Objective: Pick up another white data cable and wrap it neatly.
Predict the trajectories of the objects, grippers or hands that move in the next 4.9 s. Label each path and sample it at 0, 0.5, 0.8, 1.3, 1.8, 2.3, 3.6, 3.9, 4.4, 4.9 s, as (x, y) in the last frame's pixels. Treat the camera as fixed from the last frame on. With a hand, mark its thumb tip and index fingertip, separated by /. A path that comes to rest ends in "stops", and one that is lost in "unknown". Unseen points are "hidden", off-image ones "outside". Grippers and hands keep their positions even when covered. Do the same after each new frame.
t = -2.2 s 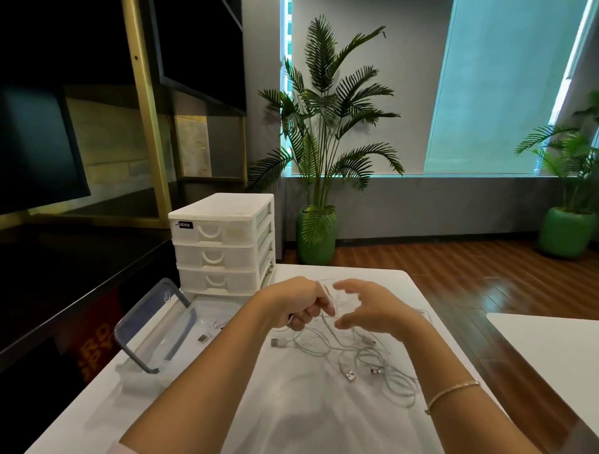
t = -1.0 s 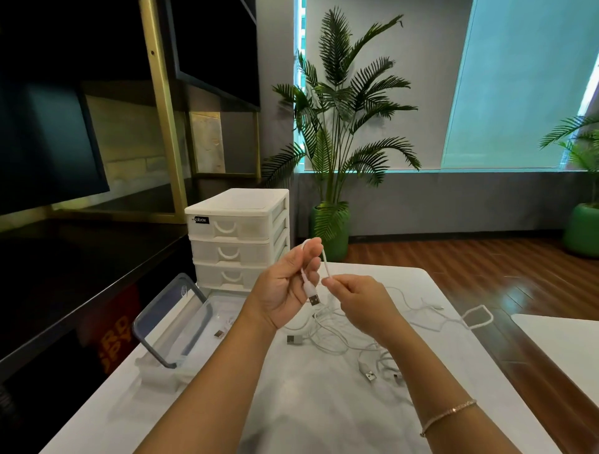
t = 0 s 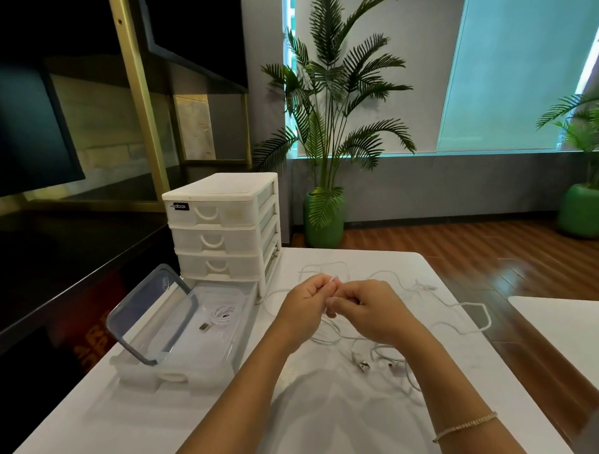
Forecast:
white data cable: (331, 292) (331, 301) (329, 307) (339, 301) (327, 286) (323, 295) (346, 301) (336, 299) (318, 286) (337, 293)
left hand: (334, 278)/(348, 291) (334, 283)/(353, 293) (331, 289)/(351, 302) (329, 284)/(340, 289) (310, 266)/(333, 265) (323, 272)/(334, 269) (336, 285)/(346, 306) (325, 270)/(324, 297) (299, 261)/(326, 256) (340, 281)/(353, 296)
right hand: (328, 295)/(326, 311) (336, 280)/(340, 277) (337, 280)/(332, 281) (339, 281)/(329, 280) (332, 284)/(323, 277) (321, 306)/(324, 309) (348, 283)/(344, 281) (340, 284)/(327, 275) (332, 299)/(330, 302) (334, 314)/(333, 310)

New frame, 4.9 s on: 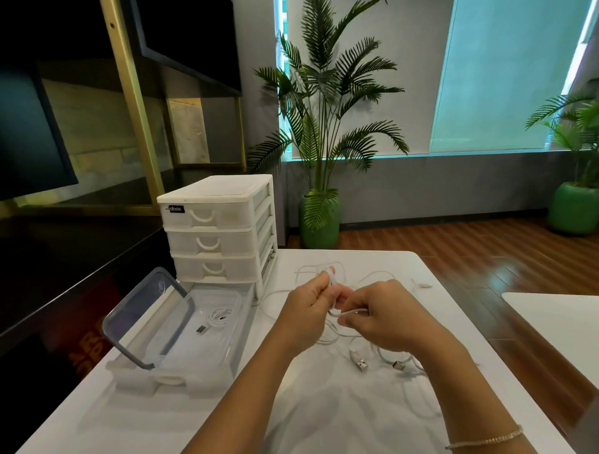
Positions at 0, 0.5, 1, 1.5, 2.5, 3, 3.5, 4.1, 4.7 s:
white data cable: (333, 292) (347, 306) (347, 298) (315, 289) (349, 308) (344, 296) (314, 286) (349, 303) (360, 317)
left hand: (337, 280)/(349, 294) (345, 291)/(364, 314) (333, 274)/(348, 295) (295, 266)/(323, 259) (356, 293)/(362, 323) (326, 269)/(340, 287) (296, 256)/(321, 252) (350, 288)/(361, 317) (355, 287)/(355, 317)
right hand: (331, 313)/(330, 309) (353, 279)/(353, 285) (353, 268)/(346, 270) (330, 308)/(326, 298) (354, 288)/(353, 286) (356, 271)/(350, 272) (326, 309)/(320, 303) (357, 285)/(357, 285) (354, 275)/(351, 256)

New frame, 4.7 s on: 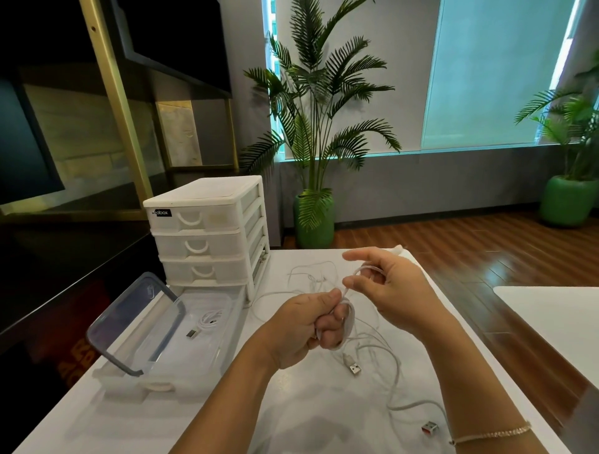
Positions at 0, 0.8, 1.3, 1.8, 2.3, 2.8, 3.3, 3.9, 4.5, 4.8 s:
white data cable: (347, 316) (346, 313) (345, 298) (333, 299) (324, 289) (332, 296) (319, 300) (330, 297) stops
left hand: (342, 286)/(342, 316) (351, 295)/(361, 312) (346, 275)/(343, 269) (322, 271)/(337, 288) (315, 263)/(331, 272) (334, 275)/(332, 281) (326, 289)/(325, 287) (333, 278)/(335, 274) (336, 280)/(329, 269) (334, 279)/(339, 281)
right hand: (341, 274)/(338, 255) (337, 280)/(334, 290) (344, 276)/(336, 285) (327, 286)/(341, 261) (325, 282)/(317, 280) (342, 279)/(344, 302) (362, 254)/(356, 275) (337, 284)/(335, 304) (331, 279)/(334, 290) (334, 281)/(346, 281)

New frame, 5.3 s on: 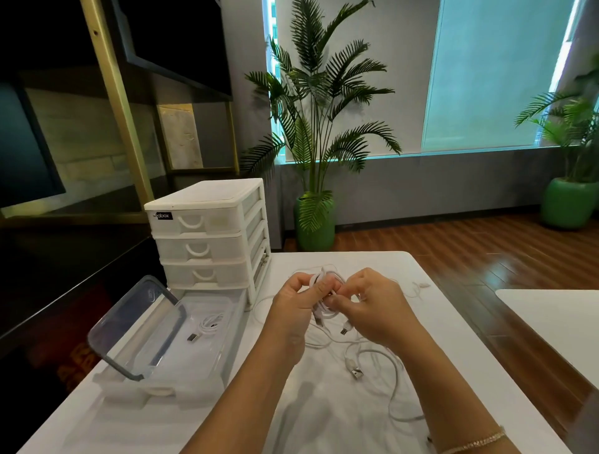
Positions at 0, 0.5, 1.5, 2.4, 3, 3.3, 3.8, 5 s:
white data cable: (327, 296) (329, 293) (342, 306) (341, 307) (333, 307) (334, 308) (336, 297) (345, 326)
left hand: (332, 275)/(328, 284) (329, 272)/(328, 259) (345, 296)/(350, 288) (337, 285)/(345, 279) (337, 294)/(336, 291) (338, 294)/(332, 289) (340, 289)/(337, 278) (357, 325)/(345, 312)
right hand: (323, 290)/(324, 297) (341, 270)/(335, 296) (377, 259)/(360, 277) (370, 267)/(361, 274) (334, 297)/(334, 295) (333, 289)/(343, 294) (335, 288)/(343, 309) (371, 262)/(362, 271)

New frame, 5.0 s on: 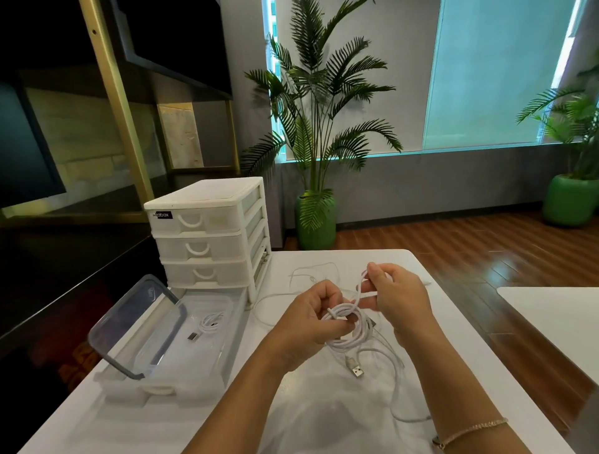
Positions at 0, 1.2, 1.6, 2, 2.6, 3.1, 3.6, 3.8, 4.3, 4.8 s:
white data cable: (345, 324) (327, 301) (328, 293) (326, 292) (330, 293) (322, 289) (335, 289) (328, 293) (338, 286) (340, 286)
left hand: (357, 324)/(345, 310) (331, 288)/(322, 280) (333, 283)/(335, 275) (319, 277)/(321, 268) (326, 279)/(334, 275) (315, 276)/(314, 272) (327, 276)/(333, 277) (322, 275)/(329, 277) (341, 299)/(335, 287) (338, 286)/(334, 275)
right hand: (371, 260)/(362, 269) (328, 289)/(329, 286) (326, 282)/(338, 303) (338, 301)/(339, 308) (340, 292)/(330, 288) (315, 292)/(310, 285) (334, 295)/(330, 282) (329, 303)/(324, 300) (332, 286)/(340, 263) (337, 285)/(343, 265)

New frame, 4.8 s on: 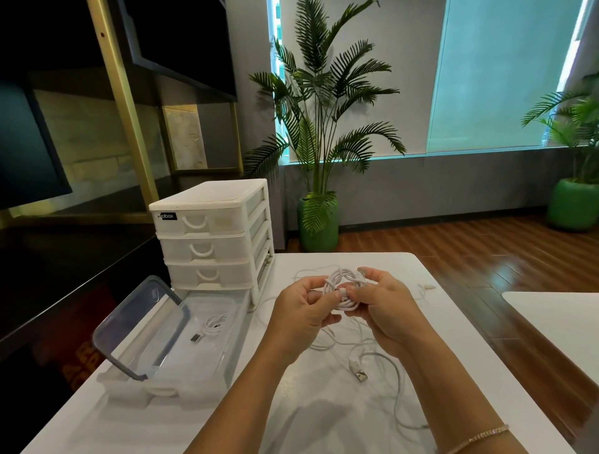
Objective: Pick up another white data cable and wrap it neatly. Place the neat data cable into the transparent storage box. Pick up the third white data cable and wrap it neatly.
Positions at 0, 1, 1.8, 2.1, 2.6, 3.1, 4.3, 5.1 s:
white data cable: (344, 289) (345, 296) (339, 292) (331, 287) (287, 279) (178, 328) (199, 354) (199, 354)
white data cable: (399, 376) (399, 376) (399, 376) (399, 376) (399, 376) (399, 376) (399, 376) (411, 374)
left hand: (343, 289)/(338, 277) (337, 282)/(333, 283) (329, 280)/(329, 282) (318, 272)/(319, 276) (257, 264)/(269, 274) (169, 261)/(176, 268) (336, 290)/(336, 298) (368, 352)/(350, 342)
right hand: (341, 288)/(347, 268) (334, 294)/(362, 268) (336, 288)/(364, 273) (336, 284)/(335, 285) (304, 271)/(299, 274) (185, 309)/(201, 310) (371, 326)/(369, 316) (381, 332)/(368, 342)

